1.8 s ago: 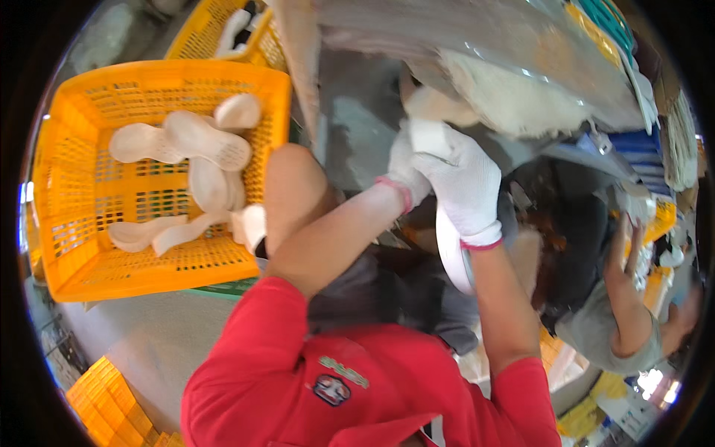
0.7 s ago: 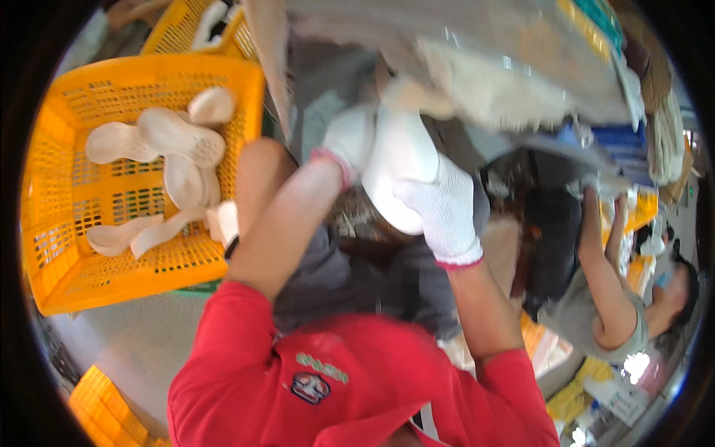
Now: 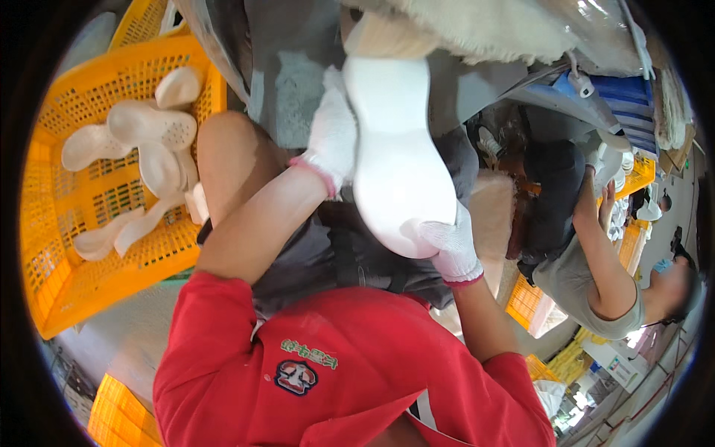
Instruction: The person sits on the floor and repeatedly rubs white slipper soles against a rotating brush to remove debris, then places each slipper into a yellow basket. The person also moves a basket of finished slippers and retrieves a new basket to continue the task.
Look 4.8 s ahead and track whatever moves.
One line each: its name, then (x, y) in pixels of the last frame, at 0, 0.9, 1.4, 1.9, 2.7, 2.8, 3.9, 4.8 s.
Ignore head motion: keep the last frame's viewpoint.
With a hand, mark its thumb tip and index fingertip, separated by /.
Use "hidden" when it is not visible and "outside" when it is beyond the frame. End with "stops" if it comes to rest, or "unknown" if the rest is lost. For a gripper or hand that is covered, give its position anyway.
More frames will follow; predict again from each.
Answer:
white slipper sole: (197, 203) (125, 231) (452, 170) (431, 72) (437, 66) (429, 69) (381, 86) (388, 111)
left hand: (345, 72)/(381, 81) (207, 205)/(210, 178) (443, 114)/(449, 119) (378, 61)/(348, 64) (412, 65)/(385, 64) (381, 74)/(351, 68) (387, 48)/(394, 46) (360, 33)/(413, 48)
right hand: (421, 217)/(423, 189) (434, 213)/(404, 184) (473, 247)/(493, 217) (470, 91)/(470, 80) (475, 82)/(500, 67) (461, 75)/(477, 66) (388, 103)/(387, 75) (373, 137)/(366, 116)

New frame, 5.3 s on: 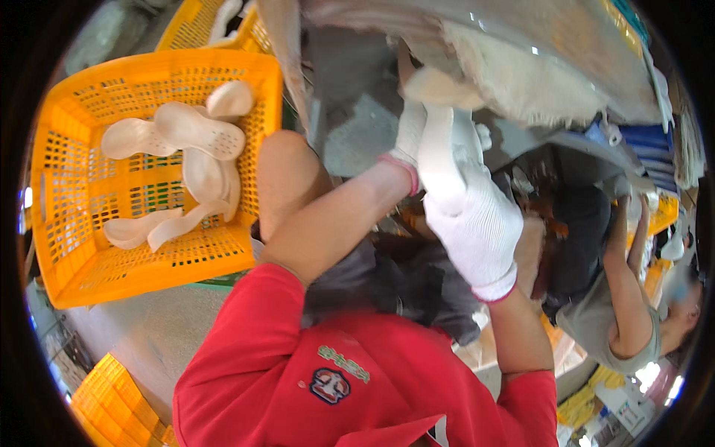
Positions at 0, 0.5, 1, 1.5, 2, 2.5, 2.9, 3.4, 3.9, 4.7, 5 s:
white slipper sole: (440, 156) (430, 136) (439, 176) (439, 183) (424, 146) (468, 186) hidden hidden hidden hidden hidden
white slipper sole: (184, 223) (184, 223) (184, 223) (184, 223) (184, 223) (184, 223) (189, 221) (411, 272) (522, 189) (469, 192) (530, 167)
left hand: (430, 89)/(464, 100) (415, 91)/(439, 95) (410, 99)/(440, 102) (423, 96)/(431, 92) (389, 68)/(404, 66) (420, 121)/(410, 110) (181, 223)/(172, 207) (353, 222)/(344, 177) (483, 140)/(486, 124) (483, 156)/(477, 150) (508, 125)/(503, 133)
right hand: (432, 186)/(442, 155) (415, 156)/(440, 125) (412, 163)/(432, 119) (455, 219)/(456, 196) (440, 174)/(441, 137) (480, 221)/(485, 196) (508, 276)/(510, 261) (513, 247)/(510, 216) (534, 231)/(560, 198) (499, 143)/(497, 126) (530, 204)/(577, 177)

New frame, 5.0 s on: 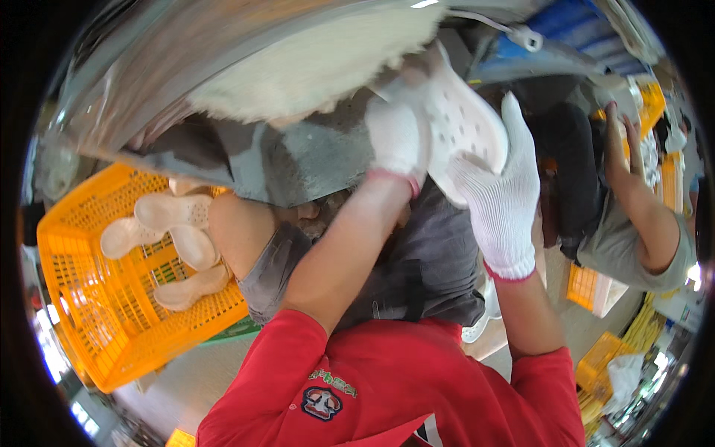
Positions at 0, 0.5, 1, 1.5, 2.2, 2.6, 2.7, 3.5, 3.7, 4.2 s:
white slipper sole: (456, 123) (400, 84) (402, 167) (343, 151) (346, 117) (344, 129) (340, 125) (373, 200) (354, 182) (334, 126)
left hand: (416, 92)/(421, 100) (390, 93)/(379, 83) (394, 113)/(385, 110) (298, 99)/(341, 89) (351, 115)/(344, 108) (359, 124)/(347, 117) (343, 125)/(338, 121) (329, 97)/(357, 105) (316, 94)/(356, 96) (289, 87)/(317, 77)
right hand: (460, 165)/(508, 109) (422, 97)/(464, 66) (392, 131)/(403, 79) (358, 184)/(345, 149) (323, 135)/(329, 124) (323, 140)/(318, 122) (311, 142)/(314, 128) (337, 222)/(335, 192) (321, 208)/(330, 161) (329, 168)/(324, 139)

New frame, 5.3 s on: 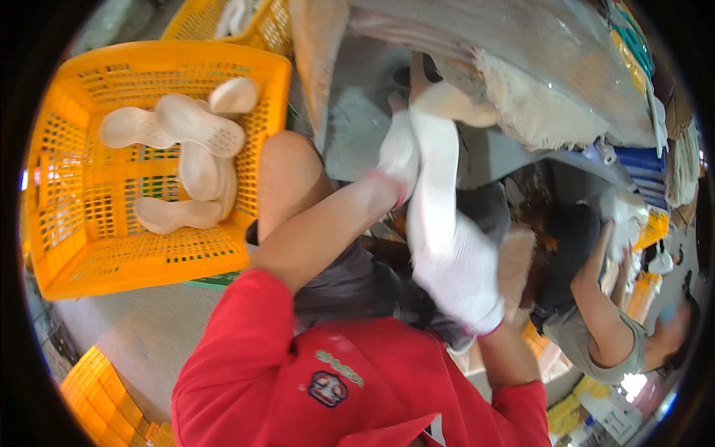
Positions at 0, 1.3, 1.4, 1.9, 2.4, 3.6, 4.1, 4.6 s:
white slipper sole: (200, 125) (194, 126) (198, 121) (384, 269) (527, 196) (470, 134) (499, 162) (442, 155)
left hand: (409, 103)/(433, 114) (173, 116)/(160, 133) (164, 113)/(160, 124) (418, 218)/(402, 186) (484, 135)/(487, 129) (444, 122)/(424, 120) (484, 137)/(487, 141) (436, 103)/(449, 109)
right hand: (425, 238)/(428, 218) (514, 305)/(514, 297) (514, 308)/(515, 299) (443, 239)/(448, 215) (520, 245)/(539, 225) (508, 135)/(516, 128) (495, 209)/(492, 179) (439, 164)/(452, 143)

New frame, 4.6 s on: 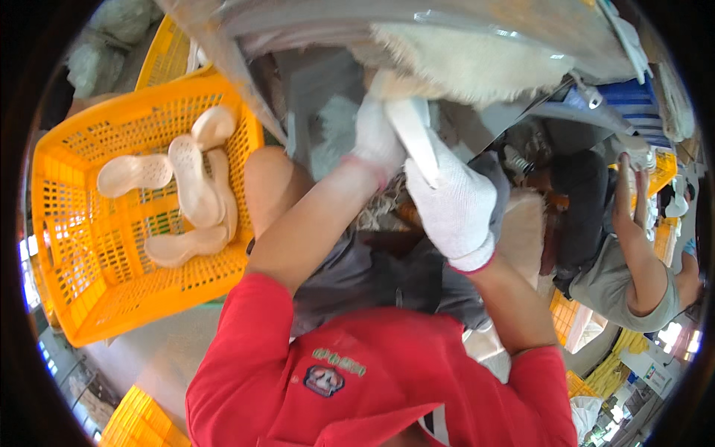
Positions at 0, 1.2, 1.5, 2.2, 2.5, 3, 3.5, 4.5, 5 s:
white slipper sole: (413, 136) (409, 113) (419, 127) (413, 150) (415, 167) (410, 133) (424, 162) hidden hidden
white slipper sole: (213, 127) (213, 127) (213, 127) (213, 127) (213, 127) (213, 127) (213, 127) (219, 125) (380, 200)
left hand: (402, 85)/(418, 88) (393, 101)/(419, 99) (385, 100)/(421, 103) (364, 78)/(415, 84) (361, 89)/(425, 98) (367, 65)/(412, 74) (386, 97)/(421, 105) (213, 127)/(200, 115) (448, 293)/(448, 264)
right hand: (412, 146)/(419, 122) (400, 134)/(406, 125) (408, 137)/(405, 104) (385, 199)/(396, 121) (403, 226)/(414, 168) (409, 164)/(414, 131) (424, 215)/(423, 167) (514, 267)/(516, 254) (478, 238)/(470, 217)

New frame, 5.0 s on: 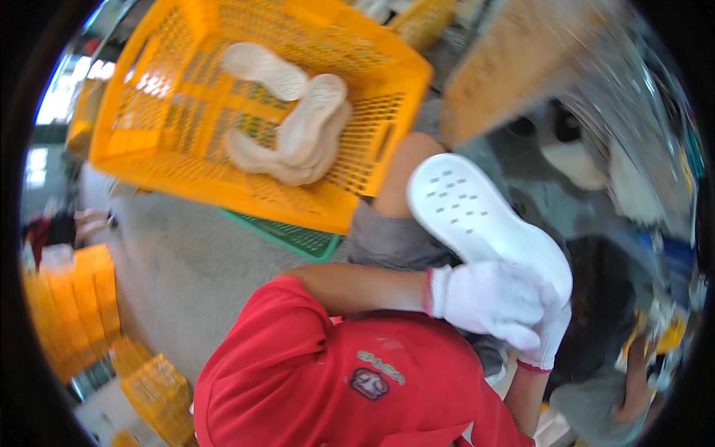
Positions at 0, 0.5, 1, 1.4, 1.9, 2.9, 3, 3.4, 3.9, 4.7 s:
white slipper sole: (492, 229) (585, 244) (534, 208) (564, 243) (578, 193) (543, 185) (543, 196) (547, 178) (528, 247) (541, 189)
left hand: (523, 323)/(533, 301) (568, 201)/(572, 187) (526, 198)/(515, 154) (577, 217)/(573, 214) (555, 177)/(549, 160) (536, 141)/(549, 154) (545, 159)/(555, 171) (550, 185)/(543, 163) (542, 157)/(551, 177) (541, 150)/(552, 154)
right hand: (548, 296)/(545, 279) (585, 273)/(601, 257) (588, 194)/(585, 192) (584, 239)/(589, 226) (595, 206)/(610, 206) (542, 215)/(552, 183) (545, 211)/(559, 182) (539, 177)/(547, 179) (528, 239)/(530, 215) (528, 199)/(552, 187)

